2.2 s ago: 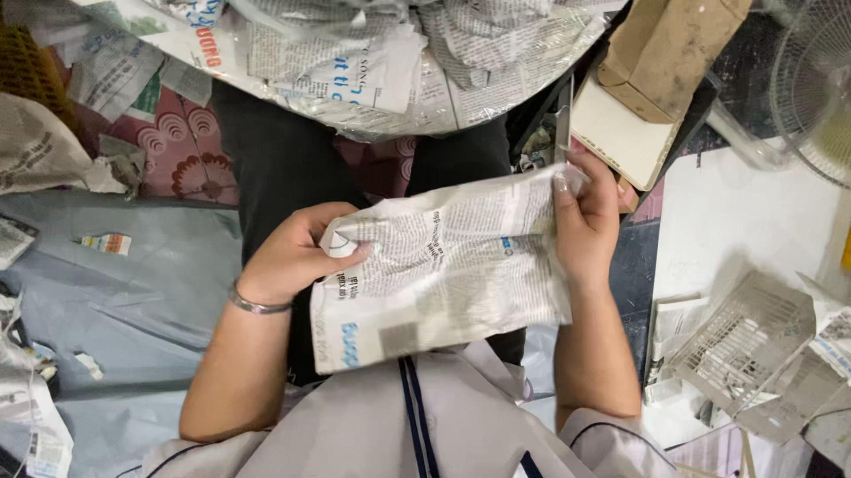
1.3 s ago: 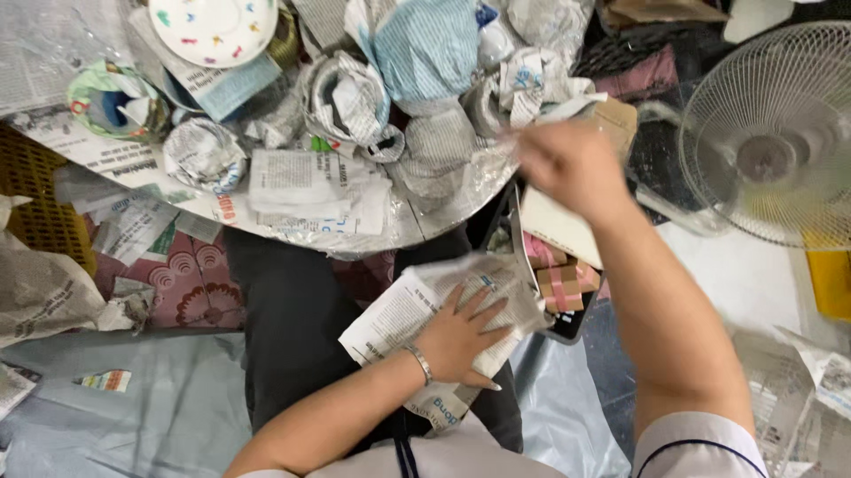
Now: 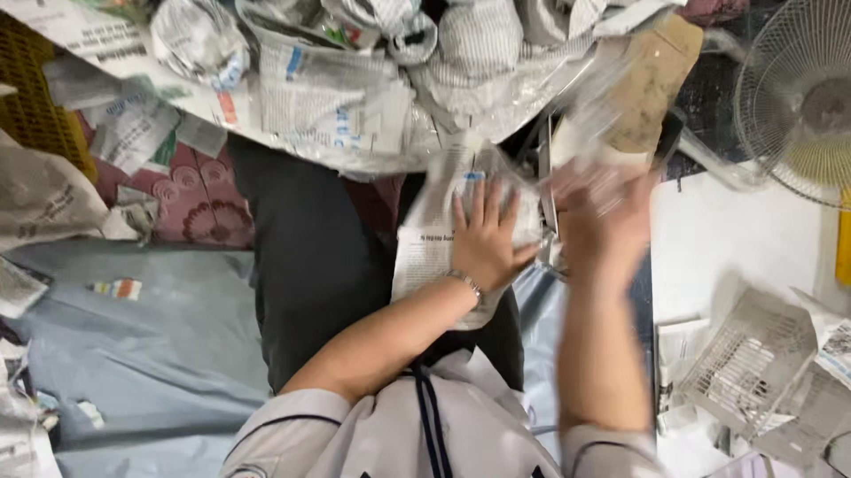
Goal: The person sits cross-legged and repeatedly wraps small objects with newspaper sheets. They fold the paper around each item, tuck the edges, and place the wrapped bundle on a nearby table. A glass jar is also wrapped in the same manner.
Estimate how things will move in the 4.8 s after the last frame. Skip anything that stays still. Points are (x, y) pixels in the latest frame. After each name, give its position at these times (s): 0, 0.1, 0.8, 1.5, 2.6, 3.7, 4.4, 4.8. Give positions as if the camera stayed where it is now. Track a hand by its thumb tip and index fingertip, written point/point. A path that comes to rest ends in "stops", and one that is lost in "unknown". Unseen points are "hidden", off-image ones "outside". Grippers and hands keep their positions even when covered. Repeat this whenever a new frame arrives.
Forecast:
newspaper sheet with black text: (463, 236) (472, 228) (446, 233) (443, 245) (450, 255) (460, 257) (464, 274) (461, 260)
clear glass jar: (596, 153) (469, 252) (470, 289) (465, 267) hidden hidden hidden hidden
left hand: (536, 244)/(517, 189) (529, 221)/(508, 176) (458, 311)/(472, 260) (462, 287)/(457, 257) (462, 292)/(469, 275) (453, 314)/(446, 291) (456, 321)/(447, 294) (452, 317)/(456, 272)
right hand: (578, 172)/(592, 170) (507, 273)/(513, 247) (494, 308)/(500, 272) (526, 298)/(526, 288) (474, 339)/(476, 321) (481, 320)/(479, 291) (481, 323)/(485, 286) (485, 284)/(478, 265)

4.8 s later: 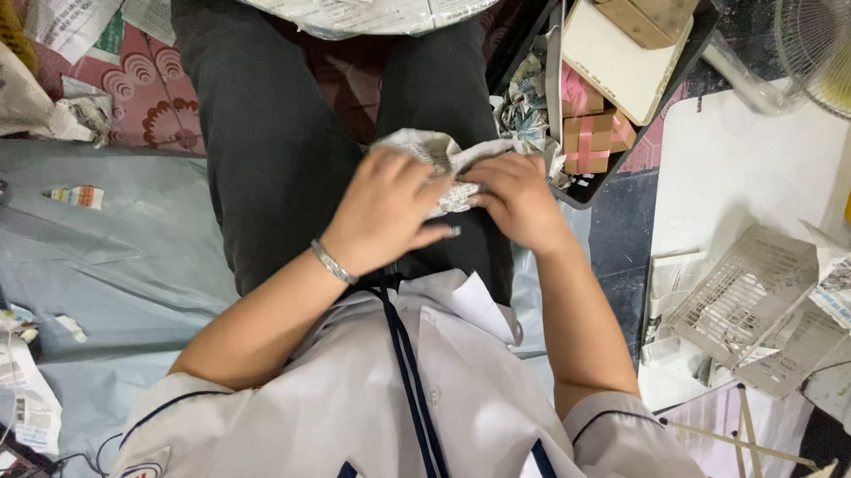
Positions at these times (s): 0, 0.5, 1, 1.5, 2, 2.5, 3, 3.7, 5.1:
newspaper sheet with black text: (449, 170) (450, 183) (449, 183) (455, 178) (450, 197) (460, 250) (452, 246) (459, 281) (471, 150)
left hand: (437, 232)/(442, 179) (428, 209)/(432, 185) (442, 234)/(439, 178) (431, 198)/(445, 150) (437, 196)/(444, 173) (466, 280)/(472, 243) (464, 277)/(468, 240) (462, 313)/(469, 289) (490, 252)/(428, 161)
right hand: (475, 201)/(468, 178) (472, 229)/(478, 190) (465, 196)/(460, 171) (470, 205)/(480, 164) (473, 183)/(479, 171) (499, 268)/(517, 245) (461, 268)/(481, 250) (475, 316)/(428, 256) (569, 194)/(541, 174)

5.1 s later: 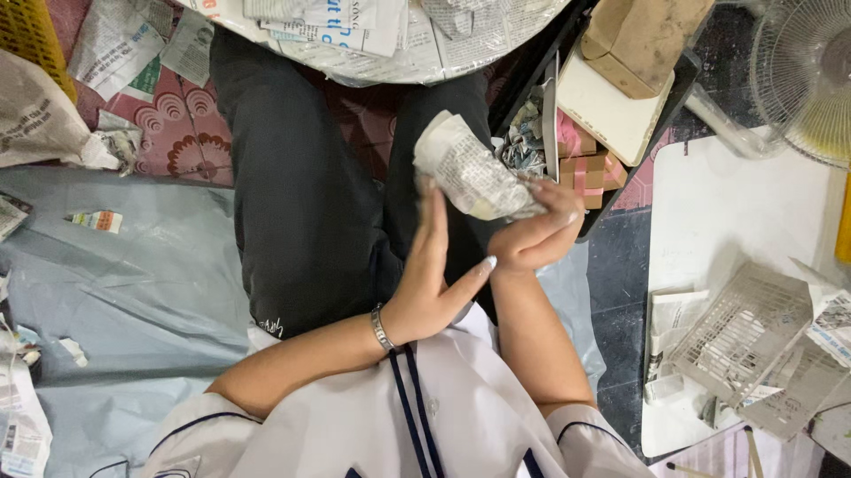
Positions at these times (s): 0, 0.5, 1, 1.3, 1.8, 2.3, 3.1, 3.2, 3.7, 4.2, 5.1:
newspaper sheet with black text: (472, 173) (416, 209) (439, 307) (442, 314) (417, 281) (431, 280) (433, 294) (427, 285) (388, 254) (325, 97) outside
left hand: (490, 265)/(432, 181) (436, 208)/(462, 195) (444, 334)/(457, 306) (450, 337)/(461, 318) (455, 298)/(460, 277) (459, 291)/(456, 277) (449, 307)/(449, 287) (441, 305)/(436, 271) (403, 262)/(399, 254) (308, 134)/(307, 125) outside
right hand: (563, 212)/(537, 194) (467, 284)/(474, 259) (453, 347)/(449, 247) (431, 329)/(411, 301) (400, 295)/(409, 254) (429, 261)/(411, 242) (435, 273)/(421, 253) (437, 260)/(426, 244) (397, 229)/(385, 229) (409, 165)/(421, 81) (434, 149)/(441, 117)

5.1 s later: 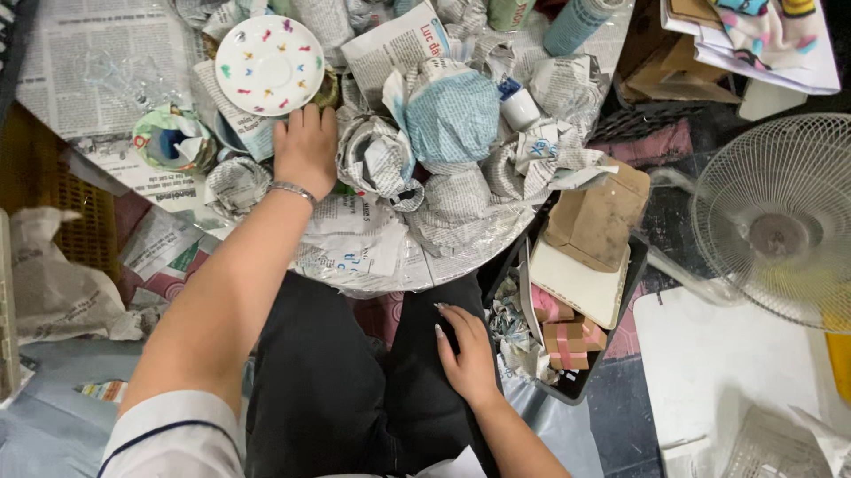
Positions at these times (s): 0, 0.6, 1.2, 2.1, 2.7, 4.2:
newspaper sheet with black text: (323, 122) (319, 140) stops
newspaper sheet with blue headline: hidden hidden hidden (355, 256) (399, 262) (436, 365)
stack of folded newspaper pieces: (352, 232) (352, 232) (338, 239) (339, 219) (326, 215) (339, 214)
left hand: (323, 149)/(326, 109) (330, 273)/(305, 223) (316, 233)/(311, 217) (336, 226)/(333, 208) (339, 242)/(318, 202) (401, 373)/(408, 361)
right hand: (440, 332)/(444, 307) (443, 332)/(447, 311) (444, 334)/(448, 314) (369, 280)/(364, 243) (440, 268)/(438, 253) (488, 356)/(486, 318)

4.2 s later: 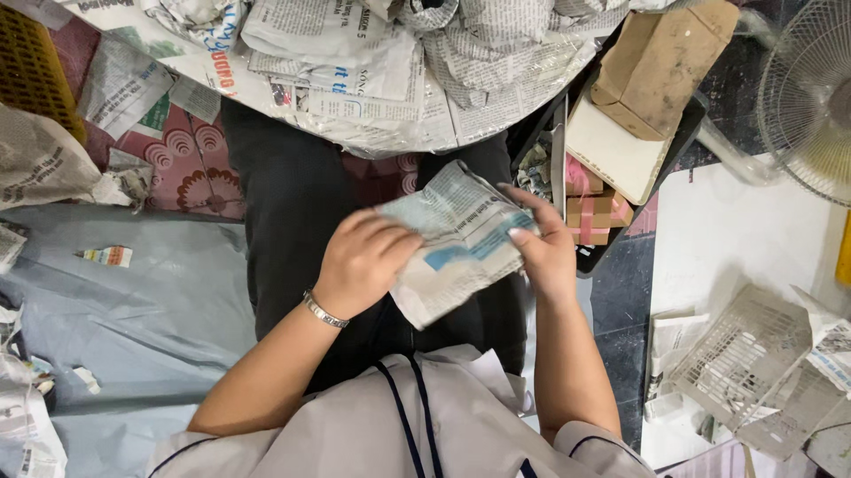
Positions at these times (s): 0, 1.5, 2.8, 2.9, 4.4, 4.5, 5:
newspaper sheet with blue headline: (452, 242) (468, 245) (472, 249) (472, 251) (432, 205) (433, 209) (428, 212)
small white cylindrical container: outside outside outside outside (470, 276) (467, 269) (455, 268)
left hand: (413, 248)/(421, 235) (488, 321)/(512, 241) (481, 317)/(499, 273) (480, 316)/(497, 275) (461, 306)/(482, 251) (454, 306)/(466, 249) (456, 292)/(459, 246)
right hand: (514, 232)/(512, 193) (593, 234)/(599, 184) outside outside (477, 306)/(482, 278) (483, 319)/(488, 269) (476, 286)/(468, 266)

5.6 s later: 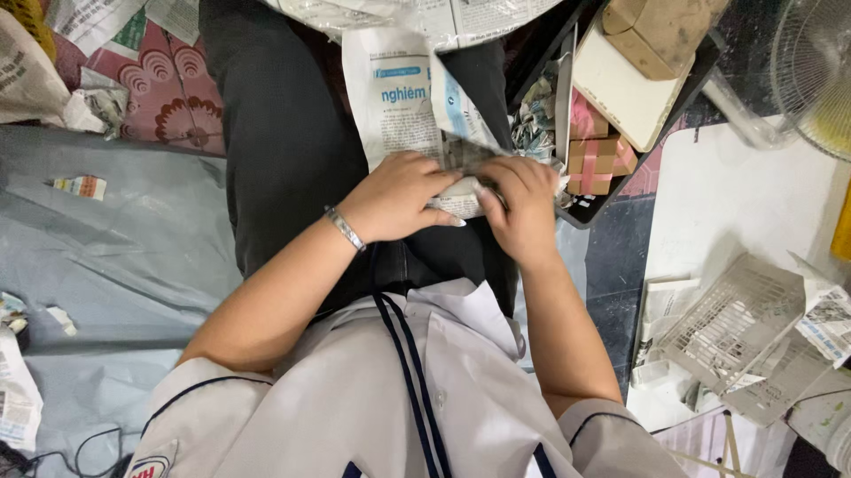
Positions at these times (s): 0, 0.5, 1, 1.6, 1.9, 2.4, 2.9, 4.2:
newspaper sheet with blue headline: (428, 133) (422, 138) (437, 142) (455, 185) (460, 198) (452, 197) (461, 208) (473, 288)
left hand: (454, 228)/(456, 180) (443, 185)/(452, 126) (432, 243)/(446, 169) (451, 240)/(447, 173) (444, 238)/(445, 189) (442, 239)/(460, 168) (451, 238)/(443, 187) (451, 330)/(486, 282)
right hand: (476, 193)/(484, 167) (459, 213)/(460, 177) (459, 211)/(459, 157) (465, 226)/(466, 178) (471, 240)/(474, 186) (464, 211)/(467, 171) (537, 202)/(500, 160) (488, 280)/(459, 246)

